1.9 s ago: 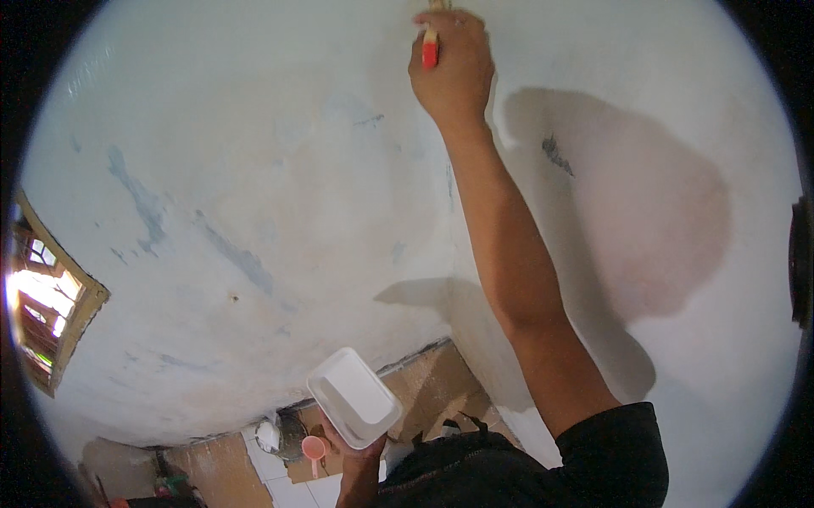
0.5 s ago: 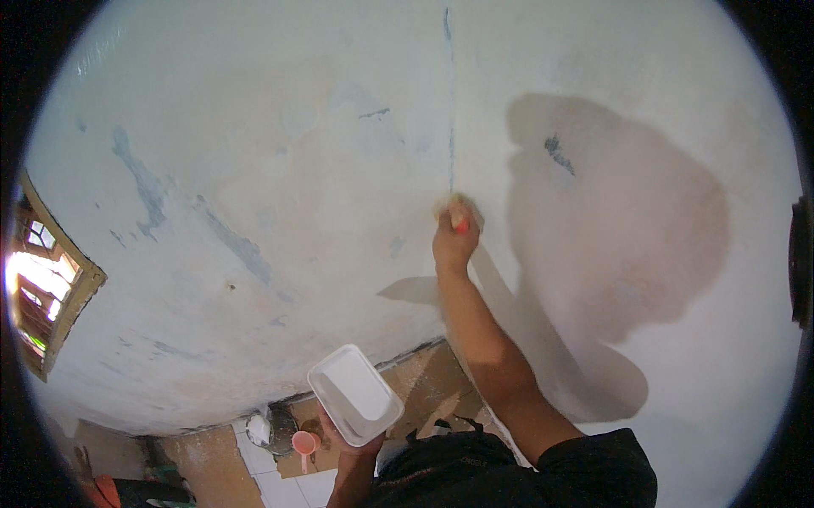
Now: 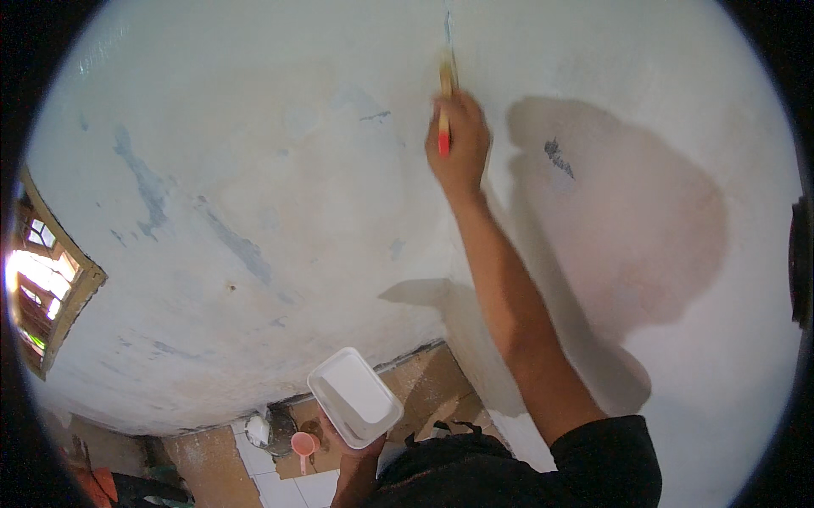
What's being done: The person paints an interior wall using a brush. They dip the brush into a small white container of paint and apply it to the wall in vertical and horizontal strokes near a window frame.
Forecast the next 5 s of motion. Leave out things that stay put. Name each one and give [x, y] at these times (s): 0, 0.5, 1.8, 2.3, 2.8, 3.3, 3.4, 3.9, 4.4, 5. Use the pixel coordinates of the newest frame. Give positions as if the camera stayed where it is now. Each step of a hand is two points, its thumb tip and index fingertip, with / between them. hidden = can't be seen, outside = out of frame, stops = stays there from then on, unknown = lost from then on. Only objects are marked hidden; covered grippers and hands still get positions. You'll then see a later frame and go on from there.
paintbrush with red-tipped handle: [445, 91] [459, 146] [443, 127] [440, 126] [458, 259] [449, 173] [462, 236] [447, 143] [467, 253] [462, 263]
white rectangular paint container: [355, 398] [358, 398] [355, 399] [346, 401] [357, 399] [363, 401] [368, 400] [364, 400] [374, 401] [371, 407]
left hand: [337, 404]/[343, 378] [322, 403]/[344, 376] [317, 406]/[335, 380] [320, 409]/[337, 382] [322, 405]/[341, 376] [338, 407]/[346, 382] [326, 411]/[350, 381] [329, 403]/[351, 379] [334, 406]/[356, 380] [334, 413]/[352, 387]
right hand: [439, 114]/[438, 99] [453, 145]/[458, 140] [438, 133]/[449, 129] [444, 127]/[446, 125] [457, 254]/[460, 251] [459, 188]/[462, 181] [465, 243]/[468, 238] [435, 162]/[440, 153] [455, 252]/[459, 248] [468, 263]/[470, 258]

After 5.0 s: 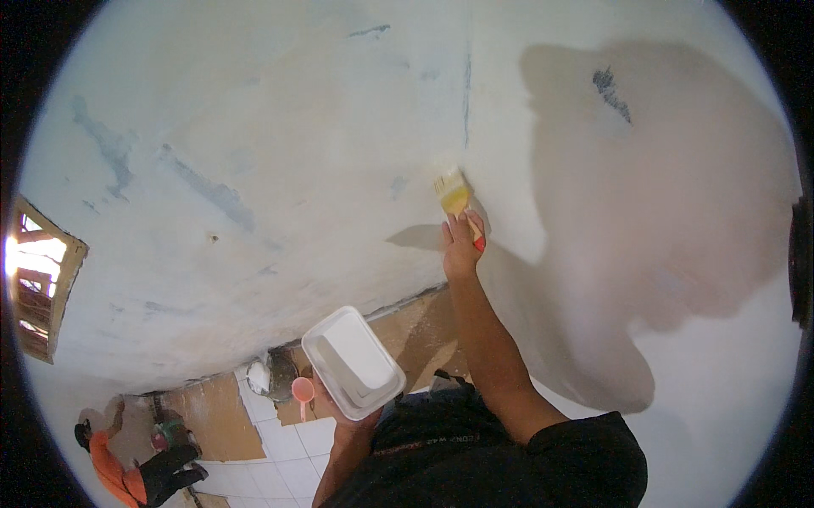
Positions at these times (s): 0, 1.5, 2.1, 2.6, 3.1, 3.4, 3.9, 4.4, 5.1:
paintbrush with red-tipped handle: [459, 208] [448, 212] [430, 140] outside [447, 197] outside [446, 205] outside outside
white rectangular paint container: [354, 362] [345, 355] [340, 354] [343, 355] [345, 355] [340, 355] [340, 354] [340, 353] [346, 356]
left hand: [315, 368]/[336, 339] [307, 356]/[331, 328] [299, 362]/[328, 329] unknown
right hand: [465, 209]/[468, 204] [450, 207]/[453, 202] [441, 152]/[445, 146] outside [445, 186]/[451, 183] outside [447, 197]/[453, 195] [426, 1]/outside outside

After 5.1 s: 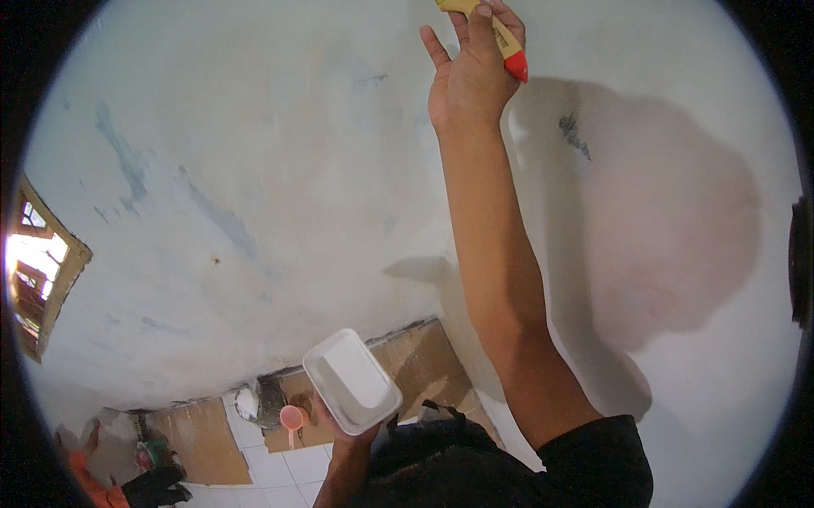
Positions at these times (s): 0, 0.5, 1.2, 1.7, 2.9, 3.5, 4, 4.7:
paintbrush with red-tipped handle: [476, 13] [452, 245] [447, 254] [438, 128] [454, 249] [442, 265] [450, 134] [447, 142]
white rectangular paint container: [352, 381] [351, 383] [352, 388] [354, 386] [362, 388] [365, 396] stops
left hand: [315, 384]/[340, 356] [307, 390]/[335, 359] [307, 408]/[336, 366] [314, 394]/[339, 364] [319, 396]/[349, 368] [318, 400]/[352, 373] [318, 404]/[345, 380] [318, 403]/[347, 378]
right hand: [479, 22]/[485, 18] [453, 232]/[454, 233] [438, 251]/[442, 247] [423, 153]/[427, 144] [440, 250]/[442, 248] [439, 263]/[443, 261] [454, 155]/[461, 147] [451, 156]/[456, 150]

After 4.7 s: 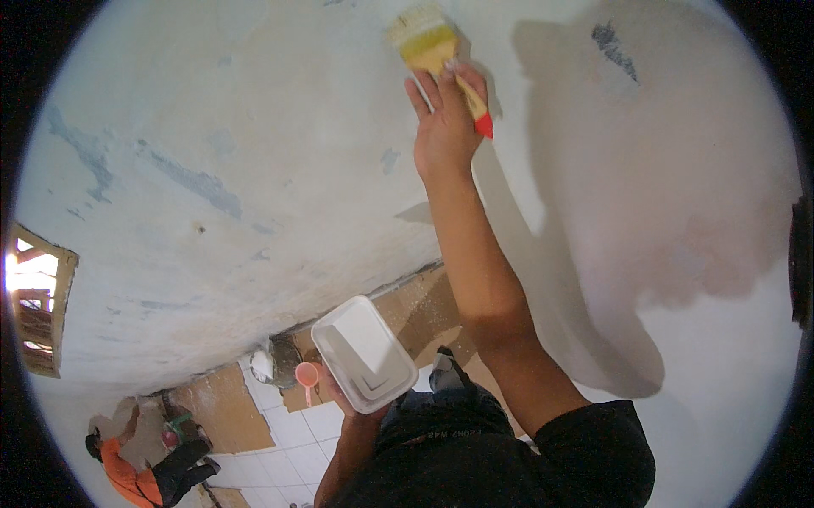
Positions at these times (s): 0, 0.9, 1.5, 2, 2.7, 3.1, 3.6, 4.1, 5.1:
paintbrush with red-tipped handle: [440, 66] [445, 153] [414, 13] [435, 82] [433, 84] [441, 143] outside [454, 177] outside
right hand: [446, 81]/[452, 75] [449, 158]/[455, 154] [423, 28]/[435, 23] [438, 71]/[439, 70] [425, 73]/[435, 68] [444, 149]/[453, 145] [441, 4]/[453, 1] [453, 171]/[455, 169] [414, 1]/outside

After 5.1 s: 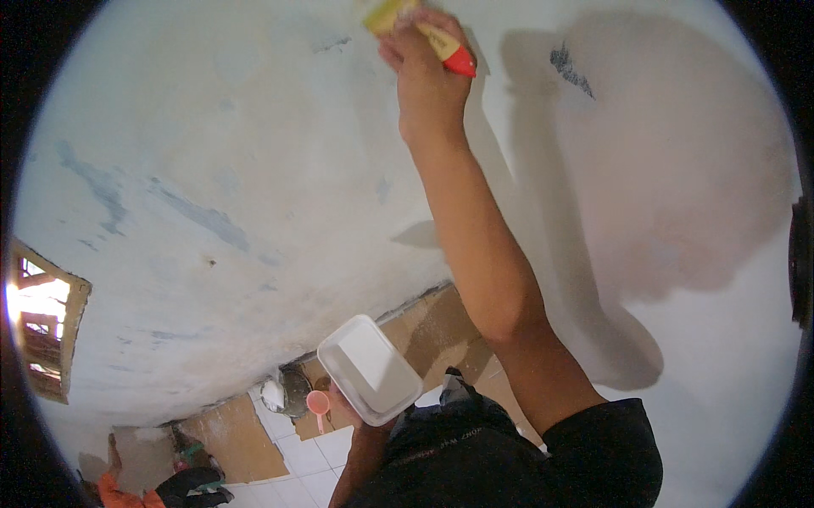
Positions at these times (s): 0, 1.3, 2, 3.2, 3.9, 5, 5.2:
paintbrush with red-tipped handle: [415, 23] [428, 160] [441, 164] [426, 148] [460, 269] [416, 311] [410, 306]
white rectangular paint container: [369, 370] [365, 368] [365, 371] [361, 365] [403, 333] [412, 320] [409, 319]
left hand: [330, 377]/[353, 348] [329, 378]/[349, 348] [327, 380]/[347, 352] [320, 379]/[347, 343] [365, 331]/[394, 310] [370, 310]/[412, 292] [366, 308]/[408, 290]
right hand: [400, 40]/[407, 36] [429, 143]/[427, 148] [439, 151]/[440, 151] [430, 159]/[436, 153] [468, 275]/[473, 265] [417, 330]/[418, 313] [410, 322]/[411, 307]

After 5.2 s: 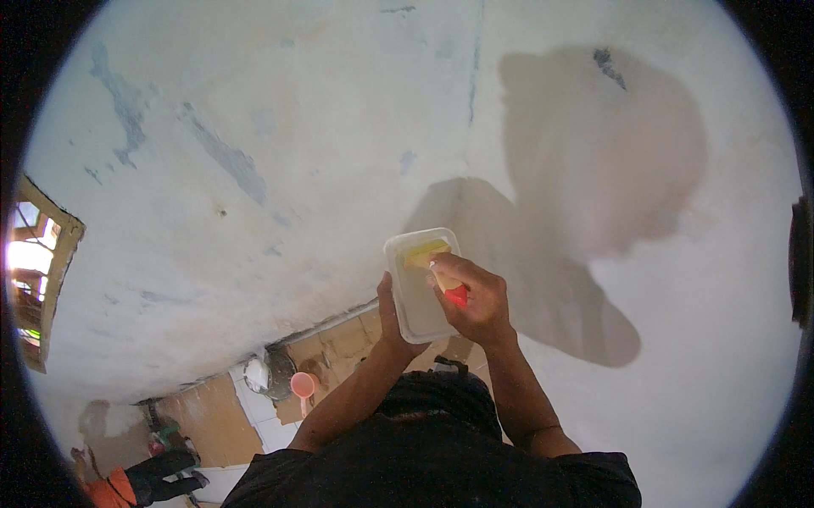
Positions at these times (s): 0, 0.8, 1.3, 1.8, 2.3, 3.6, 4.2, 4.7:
paintbrush with red-tipped handle: [436, 265] [404, 252] [400, 247] [386, 257] [397, 251] [463, 124] [451, 83] [438, 173]
white rectangular paint container: [426, 286] [396, 265] [396, 271] [388, 274] [390, 270] [389, 275] [364, 310] [357, 324]
left hand: [384, 272]/[426, 257] [356, 252]/[402, 238] [353, 260]/[399, 244] [344, 266]/[388, 248] [345, 260]/[393, 243] [340, 275]/[379, 249] [315, 317]/[351, 282] [313, 328]/[341, 299]
right hand: [435, 283]/[438, 266] [408, 245]/[413, 242] [405, 254]/[409, 244] [402, 261]/[404, 254] [403, 266]/[405, 254] [490, 133]/[484, 131] [453, 73]/[457, 71] [447, 169]/[450, 164]

